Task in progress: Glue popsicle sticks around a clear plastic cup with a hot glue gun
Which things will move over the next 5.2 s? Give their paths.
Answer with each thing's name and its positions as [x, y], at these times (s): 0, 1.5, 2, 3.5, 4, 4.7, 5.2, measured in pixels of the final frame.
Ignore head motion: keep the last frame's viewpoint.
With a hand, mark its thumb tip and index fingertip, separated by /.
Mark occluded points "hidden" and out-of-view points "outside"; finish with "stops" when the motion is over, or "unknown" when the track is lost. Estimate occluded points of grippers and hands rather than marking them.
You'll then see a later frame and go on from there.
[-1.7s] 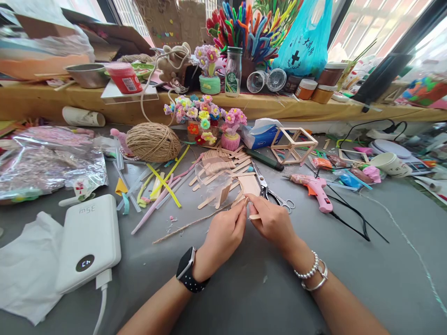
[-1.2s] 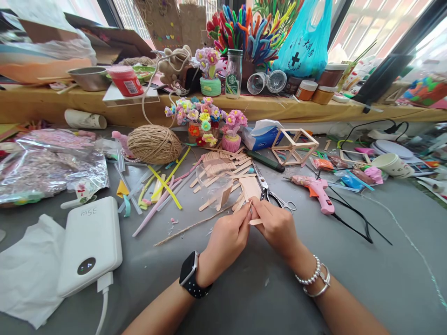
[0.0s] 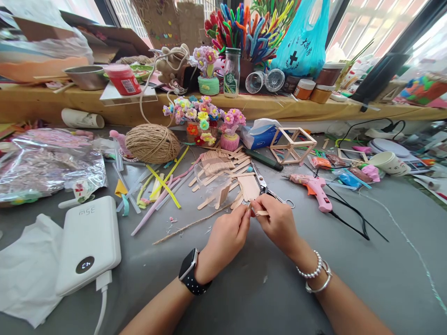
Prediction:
wooden popsicle stick: hidden [225, 215] [220, 203] [220, 205] [218, 206] [226, 205] [228, 204]
wooden popsicle stick: [261, 213] [273, 223] [271, 222] [257, 235] [260, 231] [255, 239] [250, 241]
left hand: [249, 213]/[250, 226] [251, 210]/[254, 216] [237, 200]/[240, 230] [236, 203]/[238, 235] [231, 204]/[236, 237] [237, 206]/[235, 236] [238, 206]/[235, 237]
right hand: [254, 203]/[255, 213] [257, 209]/[250, 212] [252, 214]/[242, 208] [248, 216]/[240, 211] [248, 217]/[238, 211] [249, 218]/[241, 216] [249, 219]/[247, 226]

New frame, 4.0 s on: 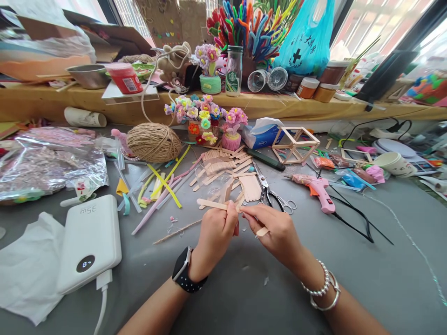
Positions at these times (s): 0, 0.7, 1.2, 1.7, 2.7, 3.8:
wooden popsicle stick: [219, 206] [228, 205] [229, 204] [224, 208] [225, 211] [224, 222]
wooden popsicle stick: [262, 232] [256, 240] [251, 242] [252, 235] [258, 228] [269, 218]
right hand: [250, 217]/[239, 212] [250, 219]/[243, 216] [250, 220]/[249, 227] [248, 215]/[245, 220] [248, 213]/[241, 209] [251, 210]/[246, 210]

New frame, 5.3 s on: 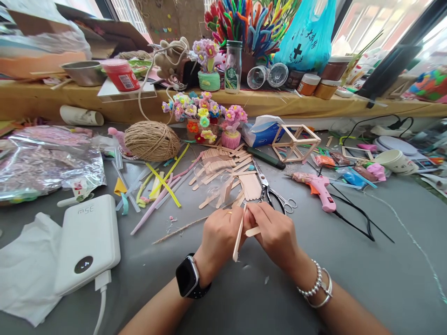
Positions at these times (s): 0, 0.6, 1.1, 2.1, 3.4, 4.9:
wooden popsicle stick: [240, 234] [234, 235] [226, 228] [222, 212] [225, 207] [219, 206]
wooden popsicle stick: [254, 231] [257, 230] [258, 220] hidden [254, 232] [259, 227]
left hand: [246, 214]/[241, 230] [245, 213]/[243, 229] [241, 212]/[242, 231] [240, 209]/[240, 239] [239, 206]/[238, 232] [234, 205]/[234, 235]
right hand: [248, 213]/[245, 210] [252, 213]/[246, 209] [250, 212]/[246, 213] [249, 210]/[254, 226] [248, 219]/[239, 209] [249, 219]/[235, 213]

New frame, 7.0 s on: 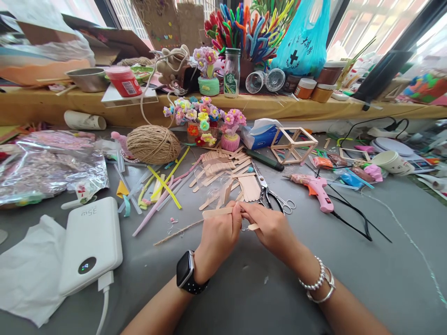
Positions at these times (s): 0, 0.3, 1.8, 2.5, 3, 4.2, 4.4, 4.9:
wooden popsicle stick: [221, 212] [226, 217] [236, 222] [217, 216] [210, 211] [230, 217] [235, 220] [221, 207]
wooden popsicle stick: [254, 227] [255, 223] [249, 225] [262, 225] [271, 217] [270, 210] [271, 204] [273, 218]
left hand: [238, 207]/[240, 224] [240, 209]/[242, 222] [243, 211]/[240, 222] [236, 207]/[242, 239] [232, 201]/[243, 219] [241, 210]/[246, 187] [244, 213]/[252, 189] [239, 203]/[253, 199]
right hand: [249, 215]/[238, 205] [248, 213]/[239, 206] [244, 215]/[245, 220] [259, 210]/[257, 222] [255, 208]/[248, 204] [257, 207]/[251, 205] [262, 204]/[259, 206] [254, 210]/[246, 209]

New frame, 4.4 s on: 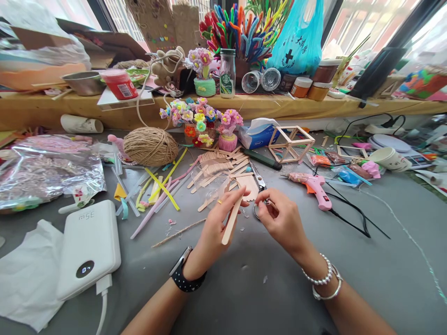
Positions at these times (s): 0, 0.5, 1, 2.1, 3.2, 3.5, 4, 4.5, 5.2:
wooden popsicle stick: [232, 221] [218, 208] [221, 212] [230, 235] [225, 236] [223, 234] [222, 231] [229, 233] [224, 225]
wooden popsicle stick: [268, 203] [270, 217] [265, 224] [262, 225] [261, 224] [262, 228] [267, 219] [260, 228] [272, 204]
left hand: [241, 213]/[249, 188] [236, 203]/[251, 199] [239, 208]/[240, 218] [241, 217]/[244, 228] [238, 215]/[242, 229] [239, 216]/[240, 231] [239, 214]/[241, 232] [241, 215]/[241, 231] [242, 215]/[253, 226]
right hand: [259, 204]/[256, 205] [251, 210]/[244, 209] [252, 211]/[241, 205] [252, 213]/[240, 202] [248, 216]/[237, 209] [249, 214]/[240, 213] [252, 211]/[242, 221] [252, 211]/[242, 210] [265, 195]/[257, 194]

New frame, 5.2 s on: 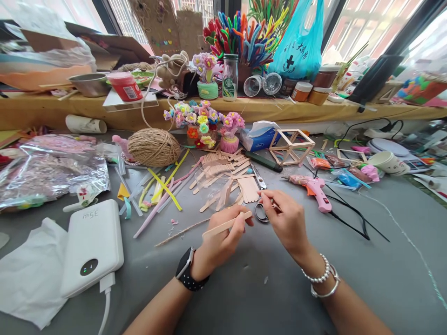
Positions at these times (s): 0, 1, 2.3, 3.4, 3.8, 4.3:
wooden popsicle stick: [226, 225] [238, 205] stops
wooden popsicle stick: [273, 205] [256, 220] [265, 212] [264, 208] [259, 214] [262, 206]
left hand: [244, 215]/[254, 227] [262, 231]/[258, 255] [249, 211]/[263, 225] [249, 209]/[259, 225] [250, 210]/[249, 239] [248, 210]/[259, 222]
right hand: [267, 196]/[259, 195] [257, 206]/[254, 202] [259, 204]/[260, 208] [258, 202]/[256, 207] [256, 199]/[255, 202] [256, 203]/[256, 202]

